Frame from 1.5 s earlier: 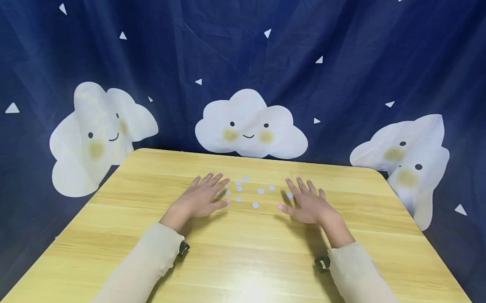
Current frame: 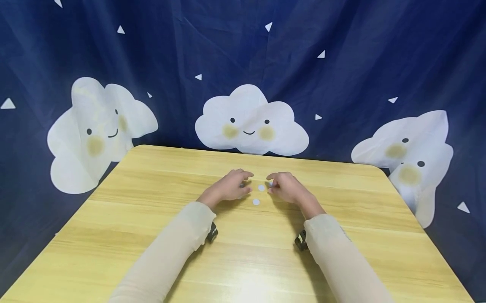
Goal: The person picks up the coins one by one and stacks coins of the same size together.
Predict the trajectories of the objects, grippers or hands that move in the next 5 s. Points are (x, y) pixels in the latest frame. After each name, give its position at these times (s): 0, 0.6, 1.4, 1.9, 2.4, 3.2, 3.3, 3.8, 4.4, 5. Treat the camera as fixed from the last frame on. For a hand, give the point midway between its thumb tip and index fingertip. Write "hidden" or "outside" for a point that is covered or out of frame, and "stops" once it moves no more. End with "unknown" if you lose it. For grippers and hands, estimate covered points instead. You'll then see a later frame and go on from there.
large silver coin: (261, 189) (261, 189) (261, 188) (261, 188) (262, 190) (265, 195) (265, 196) (267, 199) (267, 203) (267, 208)
left hand: (252, 183) (255, 186) (257, 190) (258, 190) (258, 193) (261, 198) (261, 198) (262, 200) (263, 205) (263, 209)
right hand: (267, 185) (264, 189) (263, 189) (263, 190) (264, 193) (266, 197) (267, 198) (268, 200) (268, 205) (268, 210)

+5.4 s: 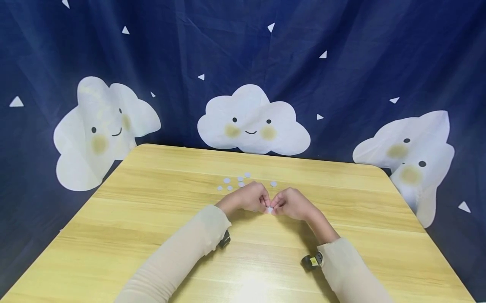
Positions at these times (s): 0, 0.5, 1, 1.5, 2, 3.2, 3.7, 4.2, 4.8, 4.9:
left hand: (266, 212) (267, 215) (264, 210) (251, 189) (239, 176) (244, 173) stops

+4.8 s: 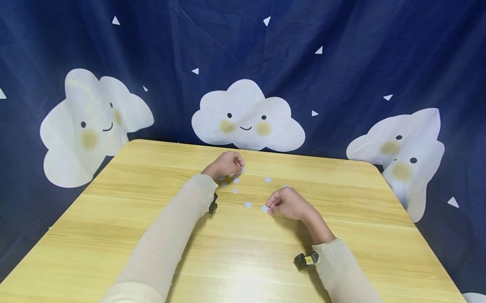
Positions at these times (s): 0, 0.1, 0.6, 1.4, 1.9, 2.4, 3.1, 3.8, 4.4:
large silver coin: (243, 169) (243, 169) (245, 170) (247, 178) (249, 183) (252, 193) (261, 206) (263, 206) (265, 207)
left hand: (240, 169) (240, 168) (242, 168) (244, 176) (247, 181) (251, 190) (259, 203) stops

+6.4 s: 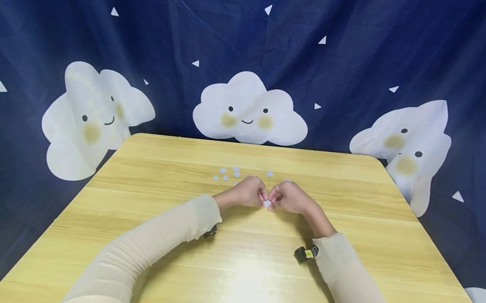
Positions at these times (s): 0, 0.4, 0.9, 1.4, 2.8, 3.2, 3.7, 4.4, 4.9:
large silver coin: (270, 173) (270, 173) (270, 173) (270, 173) (270, 173) (270, 173) (269, 174) (266, 175) (265, 186)
left hand: (262, 206) (262, 203) (262, 186) (261, 178) (269, 175) (269, 175) (267, 175) (264, 174) (262, 186)

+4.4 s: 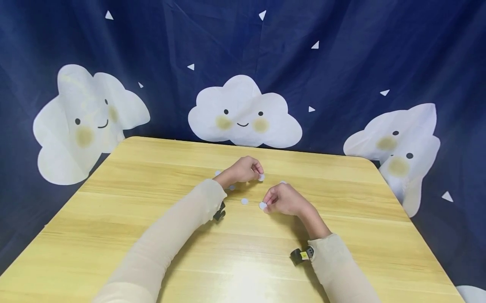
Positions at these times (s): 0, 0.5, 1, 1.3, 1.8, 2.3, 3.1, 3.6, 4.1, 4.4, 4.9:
large silver coin: (261, 178) (260, 188) (259, 202) (261, 204) stops
left hand: (259, 176) (258, 188) (256, 201) (257, 204) (258, 205) (257, 206) stops
right hand: (264, 210) (264, 210) (264, 210) (264, 209) (264, 210) (264, 210) (264, 210) (265, 210) (275, 195) (283, 182) (285, 184)

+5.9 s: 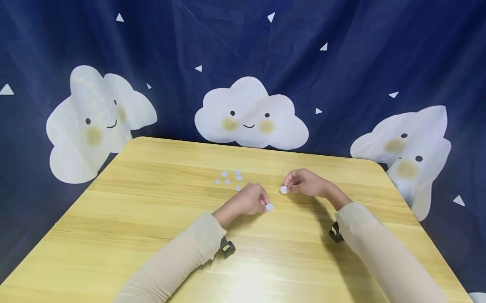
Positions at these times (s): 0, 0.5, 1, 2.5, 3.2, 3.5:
large silver coin: (284, 189) (281, 195) (274, 206) (270, 206) stops
right hand: (286, 190) (283, 196) (276, 205) (273, 209) stops

